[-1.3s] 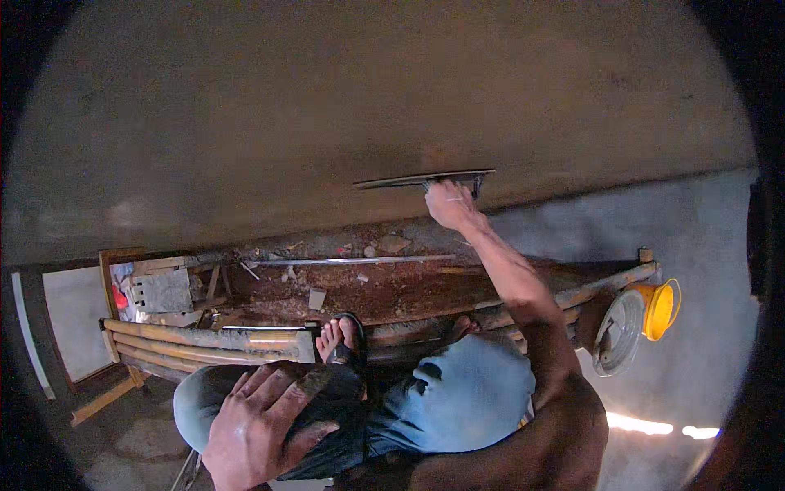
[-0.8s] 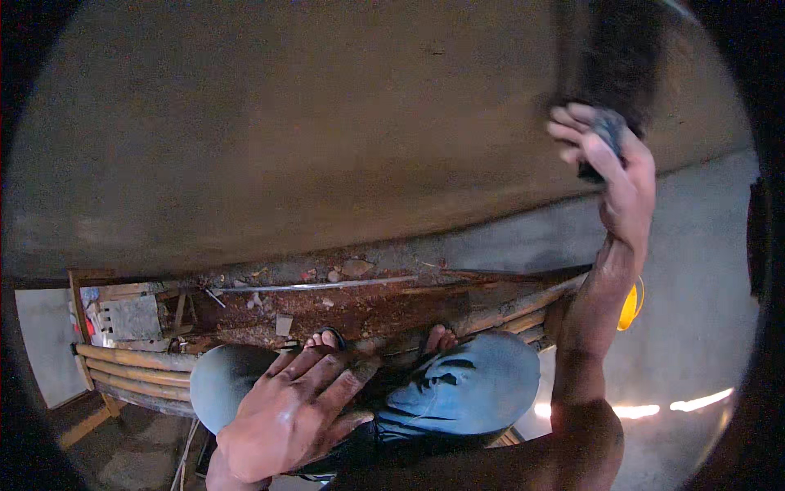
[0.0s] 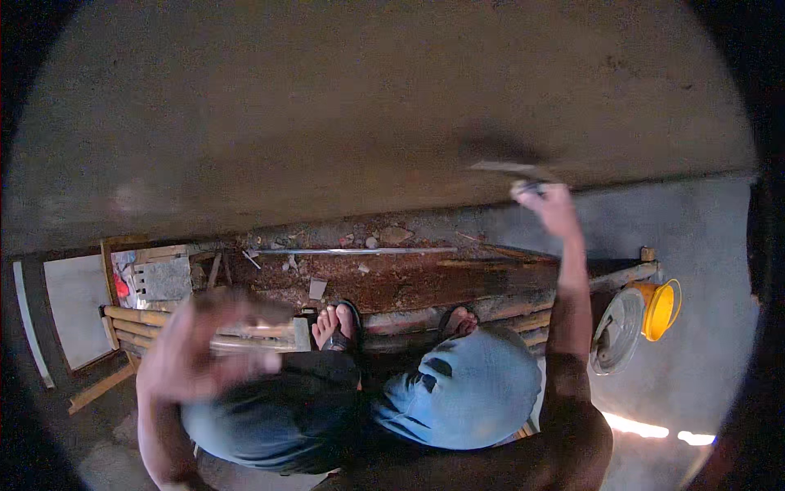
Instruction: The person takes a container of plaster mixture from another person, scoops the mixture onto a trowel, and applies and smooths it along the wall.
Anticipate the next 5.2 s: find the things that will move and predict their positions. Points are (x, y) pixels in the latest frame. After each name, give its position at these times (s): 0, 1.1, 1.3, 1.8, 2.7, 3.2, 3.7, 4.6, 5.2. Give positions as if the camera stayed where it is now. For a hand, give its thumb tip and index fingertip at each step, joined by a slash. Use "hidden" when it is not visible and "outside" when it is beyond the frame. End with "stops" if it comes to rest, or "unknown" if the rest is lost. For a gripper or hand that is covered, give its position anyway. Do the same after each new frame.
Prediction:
rectangular plastering trowel: (520, 172) (621, 28) (684, 85) (667, 146) (494, 195) (411, 164) (622, 21) (572, 241) (564, 234)
left hand: (290, 360)/(277, 319) (387, 170)/(393, 169) (383, 160)/(387, 162) (377, 153)/(382, 158) (367, 192)/(366, 197) (332, 264)/(333, 258) (314, 340)/(321, 340) (373, 197)/(382, 160) (381, 196)/(395, 158)
right hand: (520, 197)/(517, 191) (617, 87)/(603, 68) (661, 149)/(653, 119) (625, 205)/(627, 175) (502, 217)/(507, 208) (410, 179)/(418, 178) (643, 88)/(628, 79) (567, 281)/(561, 266) (559, 276)/(554, 262)

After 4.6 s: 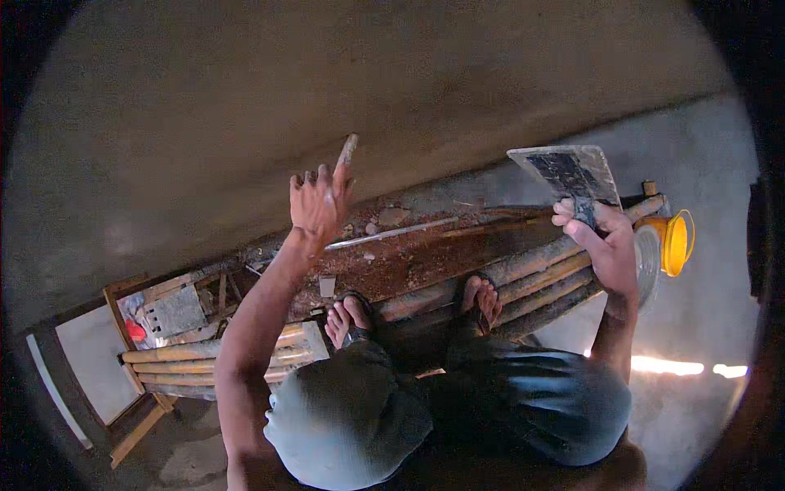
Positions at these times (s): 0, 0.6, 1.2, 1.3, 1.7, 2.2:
rectangular plastering trowel: (570, 182) (561, 177) (552, 177) (547, 176) (528, 178) (512, 181)
left hand: (354, 183)/(354, 142) (362, 180)/(368, 137) (339, 185)/(348, 143) (336, 182)/(348, 141) (330, 181)/(340, 147) (340, 177)/(350, 140)
right hand: (575, 225)/(565, 210) (565, 222)/(557, 209) (560, 222)/(550, 214) (557, 222)/(548, 213) (541, 218)/(533, 205) (526, 216)/(519, 205)

